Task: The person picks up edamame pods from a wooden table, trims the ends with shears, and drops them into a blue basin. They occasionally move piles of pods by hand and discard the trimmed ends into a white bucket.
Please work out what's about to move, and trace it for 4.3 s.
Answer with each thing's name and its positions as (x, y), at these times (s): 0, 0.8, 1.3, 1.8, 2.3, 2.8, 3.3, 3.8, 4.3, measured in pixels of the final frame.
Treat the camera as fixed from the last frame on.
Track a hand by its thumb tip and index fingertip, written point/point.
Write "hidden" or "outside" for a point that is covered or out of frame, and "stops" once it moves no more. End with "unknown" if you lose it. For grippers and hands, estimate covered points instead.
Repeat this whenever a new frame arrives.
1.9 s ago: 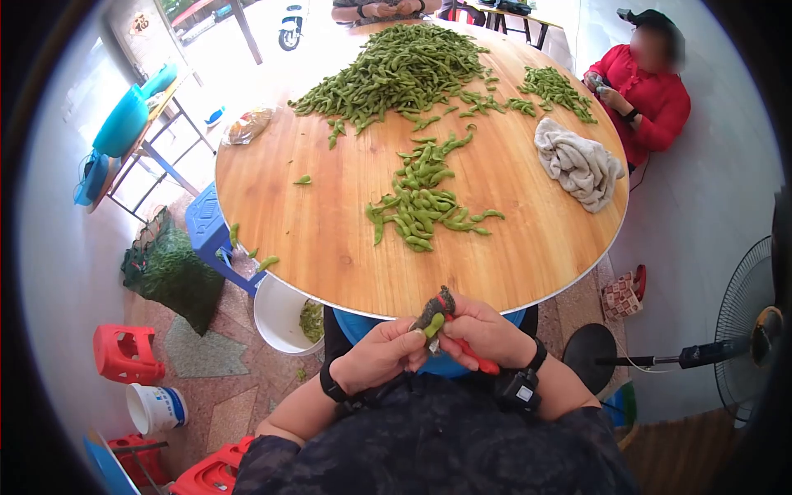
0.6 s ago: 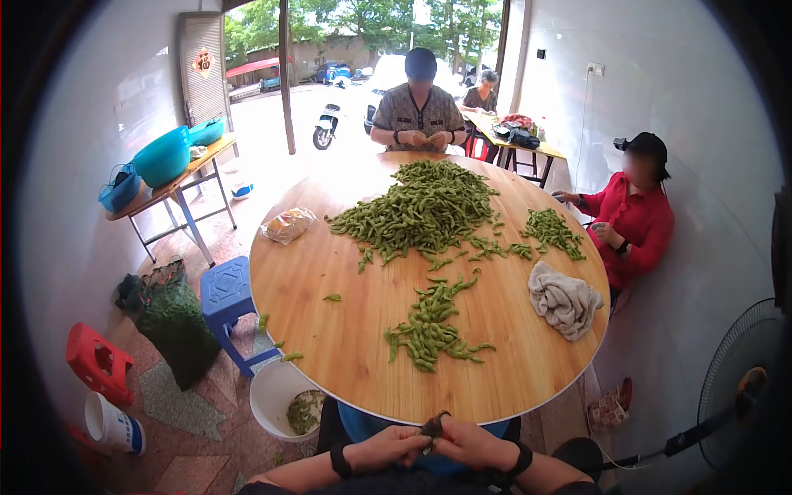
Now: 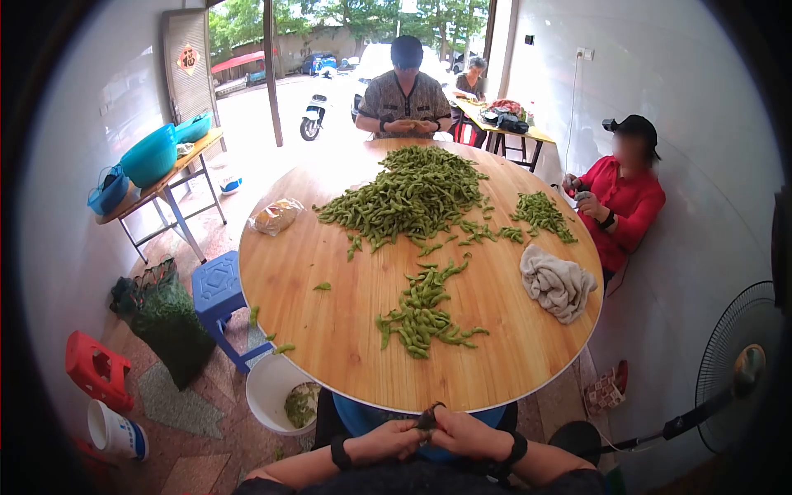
left hand: (426, 435)/(424, 444) (427, 441)/(427, 447) (426, 434)/(434, 432) (421, 434)/(431, 428) (431, 436)/(439, 429) (433, 441)/(439, 439) (429, 428)/(424, 433) (425, 446)/(435, 442) (414, 447)/(430, 446)
right hand: (430, 435)/(438, 426) (431, 441)/(438, 428) (436, 439)/(439, 429) (435, 436)/(443, 429) (439, 438)/(449, 428) (432, 449)/(439, 437) (450, 437)/(457, 427) (431, 444)/(435, 432) (426, 449)/(421, 434)

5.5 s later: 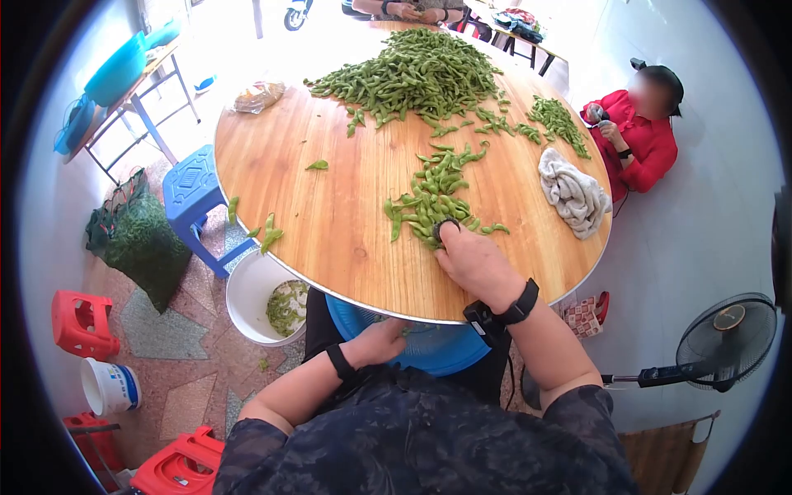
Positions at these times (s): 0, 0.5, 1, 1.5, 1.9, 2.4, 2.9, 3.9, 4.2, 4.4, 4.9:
red-handled cutting tool: hidden hidden (498, 272) (491, 336) (483, 346) (479, 326) (491, 345) hidden hidden hidden hidden
small pile of edamame pods: (436, 196) (436, 196) (436, 196) (436, 196) (436, 196) (436, 196) (436, 196) (436, 196) (436, 196) (437, 199) (430, 220)
edamame pod: hidden (421, 276) (428, 276) (444, 297) (443, 313) (447, 324) (444, 335) (426, 342) (309, 238) (269, 211) (269, 211)
left hand: (402, 337)/(406, 329) (434, 288)/(454, 289) (429, 285)/(439, 299) (452, 306)/(449, 324) (457, 324)/(439, 326) (452, 339)/(440, 346) (458, 333)/(457, 354) (433, 344)/(442, 351) (416, 338)/(426, 320) (405, 352)/(403, 347) (422, 361)/(433, 344)
right hand: (443, 248)/(449, 238) (442, 297)/(448, 286) (493, 273)/(491, 251) (477, 317)/(465, 313) (470, 322)/(456, 317) (470, 327)/(467, 326) (469, 340)/(469, 339) (437, 350)/(442, 337) (396, 269)/(399, 253) (475, 161)/(479, 157) (446, 206)/(452, 198)

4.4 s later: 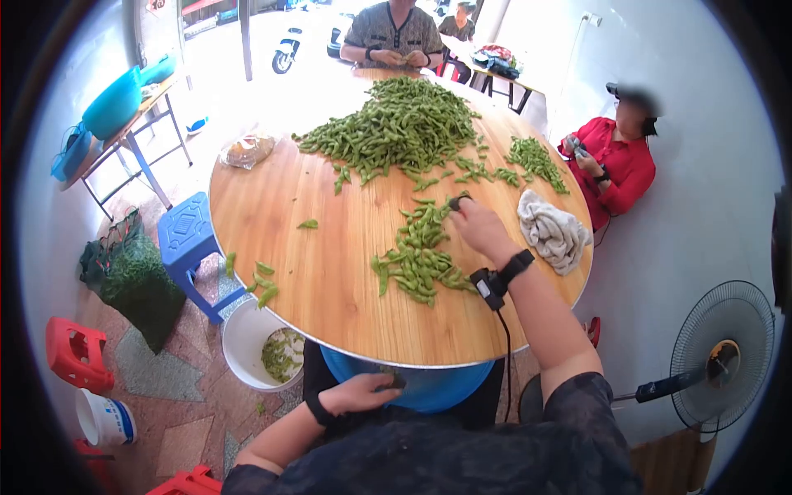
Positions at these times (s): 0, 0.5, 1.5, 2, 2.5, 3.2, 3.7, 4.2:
red-handled cutting tool: hidden hidden (463, 373) (460, 366) (460, 375) hidden hidden (492, 344)
small pile of edamame pods: (421, 251) (415, 273) (423, 281) stops
edamame pod: hidden hidden (437, 355) (433, 358) (443, 369) (450, 382) (449, 375) (318, 339)
left hand: (398, 395)/(396, 390) (413, 402)/(423, 386) (440, 363)/(455, 360) (432, 369)/(433, 377) (438, 382)/(426, 388) (445, 384)/(447, 392) (444, 387)/(435, 389) (324, 361)/(321, 364)
right hand: (454, 214)/(459, 209) (429, 259)/(434, 250) (449, 374)/(449, 358) (462, 371)/(453, 362) (456, 380)/(456, 375) (463, 384)/(464, 381) (456, 373)/(454, 368) (483, 348)/(486, 338)

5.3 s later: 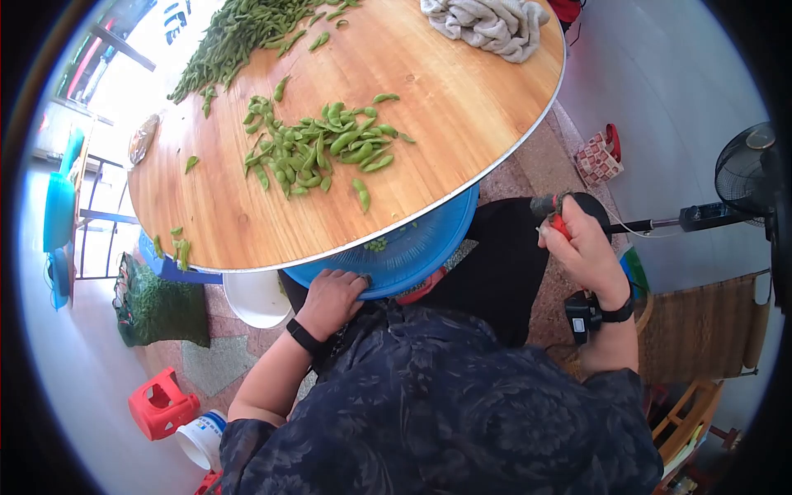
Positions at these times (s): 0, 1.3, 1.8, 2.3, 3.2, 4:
red-handled cutting tool: (558, 226) (357, 244) (356, 239) (356, 268) (396, 275) (406, 280)
edamame pod: hidden hidden (307, 253) (332, 271) (360, 265) (363, 274)
left hand: (360, 302)/(365, 283) (298, 244)/(342, 275) (310, 271)/(321, 289) (339, 292)/(335, 299) (349, 272)/(356, 270) (357, 256)/(372, 274)
right hand: (548, 230)/(551, 224) (337, 256)/(323, 225) (353, 238)/(339, 236) (352, 277)/(357, 273) (372, 266)/(378, 266) (368, 263)/(364, 257)

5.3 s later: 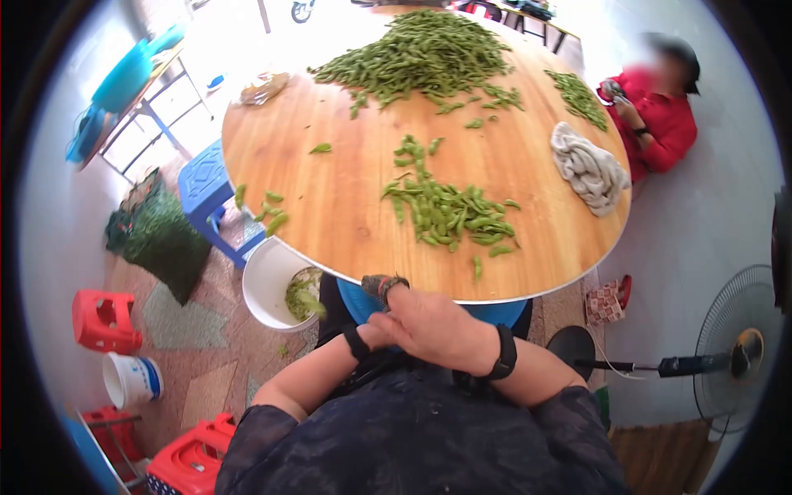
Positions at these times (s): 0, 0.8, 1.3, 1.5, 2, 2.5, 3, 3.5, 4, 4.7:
red-handled cutting tool: hidden (477, 294) (491, 329) (489, 332) (485, 342) (476, 324) (489, 340) (485, 331) (480, 321) (489, 278)
edamame pod: (478, 267) (461, 280) (451, 289) (452, 298) (452, 313) (453, 323) (449, 332) (441, 327) (455, 323) hidden
left hand: (437, 328)/(444, 319) (454, 313)/(455, 315) (446, 301)/(443, 312) (445, 309)/(436, 315) (449, 329)/(439, 320) (454, 342)/(435, 332) (448, 315)/(450, 340) (449, 329)/(459, 328) (418, 322)/(428, 328) (429, 347)/(425, 342)
right hand: (383, 320)/(394, 300) (457, 294)/(457, 270) (478, 297)/(471, 298) (476, 311)/(467, 309) (469, 317)/(458, 319) (463, 324)/(468, 314) (464, 327)/(465, 326) (453, 334)/(463, 321) (470, 326)/(477, 312) (466, 251)/(468, 241)

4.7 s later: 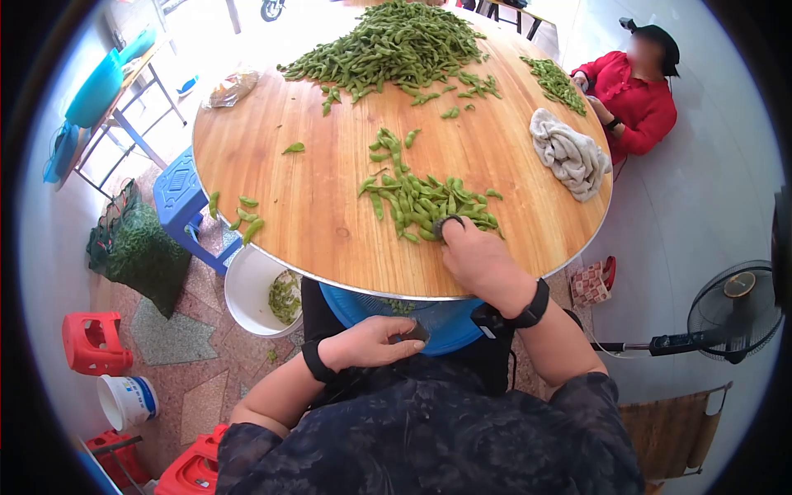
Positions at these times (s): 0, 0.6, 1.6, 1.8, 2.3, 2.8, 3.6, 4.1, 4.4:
red-handled cutting tool: (476, 273) (479, 232) (466, 296) (463, 309) (478, 344) (478, 350) (472, 335) (468, 326) (483, 343)
edamame pod: hidden hidden hidden (436, 305) (445, 313) (441, 328) (432, 324) (439, 338) (444, 339)
left hand: (420, 346)/(414, 340) (420, 302)/(430, 294) (435, 319)/(449, 319) (426, 314)/(438, 315) (437, 323)/(434, 333) (433, 338)/(418, 339) (447, 329)/(430, 331) (441, 316)/(435, 345) (442, 324)/(436, 350)
right hand: (450, 246)/(451, 235) (454, 236)/(456, 221) (452, 325)/(456, 319) (473, 312)/(454, 302) (461, 318)/(453, 316) (459, 331)/(452, 329) (451, 332)/(459, 322) (451, 331)/(464, 319) (450, 332)/(455, 338)

